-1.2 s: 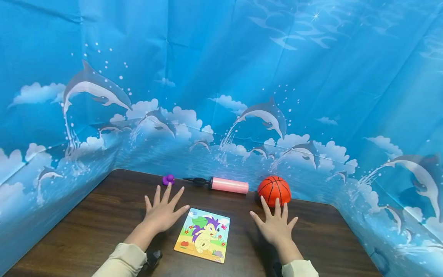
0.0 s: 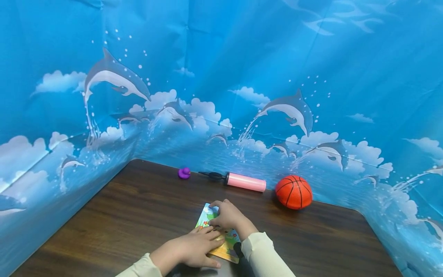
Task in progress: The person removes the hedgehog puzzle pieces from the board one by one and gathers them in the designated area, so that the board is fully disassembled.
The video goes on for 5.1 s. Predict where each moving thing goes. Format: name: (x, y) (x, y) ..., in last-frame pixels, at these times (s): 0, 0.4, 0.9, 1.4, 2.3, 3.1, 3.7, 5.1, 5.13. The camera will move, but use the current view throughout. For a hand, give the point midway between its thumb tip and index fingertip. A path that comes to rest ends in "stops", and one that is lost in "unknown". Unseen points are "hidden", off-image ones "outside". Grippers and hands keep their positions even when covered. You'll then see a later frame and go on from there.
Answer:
light blue and green corner puzzle piece: (209, 212) (208, 212) (210, 210) (220, 209) (270, 227) stops
right hand: (203, 216) (204, 216) (202, 211) (219, 204) (270, 220) (224, 217) (212, 222) (214, 210) (215, 209)

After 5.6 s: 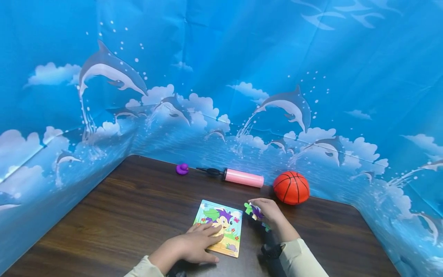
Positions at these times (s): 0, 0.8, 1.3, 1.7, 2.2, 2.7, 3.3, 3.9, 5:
green and purple edge puzzle piece: (254, 210) (296, 230) stops
corner puzzle piece with pink butterfly: (235, 218) (235, 218) (235, 218) (235, 218) (235, 218) (236, 216) (234, 215) (242, 214) (318, 233)
right hand: (245, 203) (288, 221) (287, 221) (264, 216) (224, 222) (224, 223) (224, 210) (237, 206) (310, 225)

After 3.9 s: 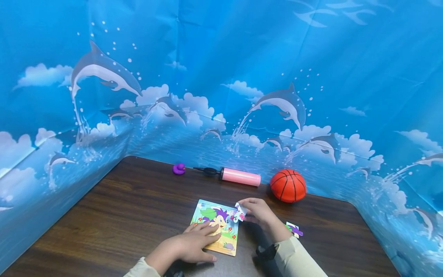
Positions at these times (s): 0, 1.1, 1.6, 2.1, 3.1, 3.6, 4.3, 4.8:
corner puzzle piece with pink butterfly: (238, 213) (314, 230) (321, 237) stops
left hand: (215, 249) (214, 249) (215, 249) (216, 242) (195, 217) (195, 219) unknown
right hand: (234, 205) (307, 222) (313, 229) unknown

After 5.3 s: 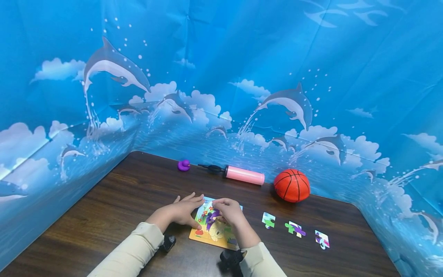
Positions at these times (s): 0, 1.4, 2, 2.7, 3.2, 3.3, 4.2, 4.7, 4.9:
puzzle piece with red flower and purple spikes: (213, 215) (267, 238) stops
yellow hedgehog body puzzle piece: hidden (218, 224) (218, 224) (218, 224) (219, 223) (219, 223) (221, 218) (223, 220) (231, 217)
right hand: (208, 205) (261, 230) (255, 221) (214, 219) (213, 220) (213, 220) (216, 216) (222, 210) (225, 208)

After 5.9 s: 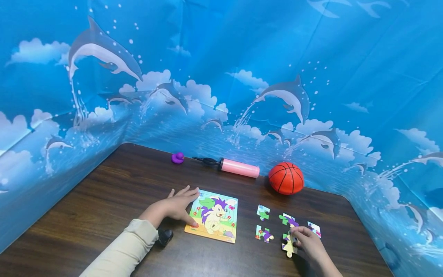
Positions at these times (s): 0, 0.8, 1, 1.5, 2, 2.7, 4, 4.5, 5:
yellow-green edge puzzle piece with flower: (228, 219) (228, 219) (228, 219) (228, 219) (229, 217) (228, 217) hidden (318, 253) (317, 256)
right hand: (285, 231) (284, 229) (273, 224) (223, 217) (219, 220) (217, 214) unknown

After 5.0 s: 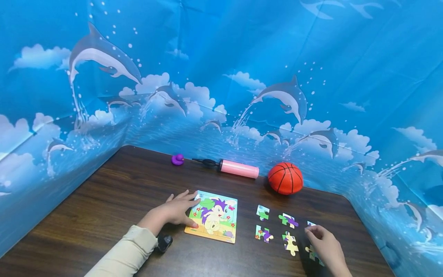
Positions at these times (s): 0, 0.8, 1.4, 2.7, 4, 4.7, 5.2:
orange corner puzzle piece with red apple: (195, 226) (195, 226) (195, 227) (213, 226) (260, 255) hidden hidden

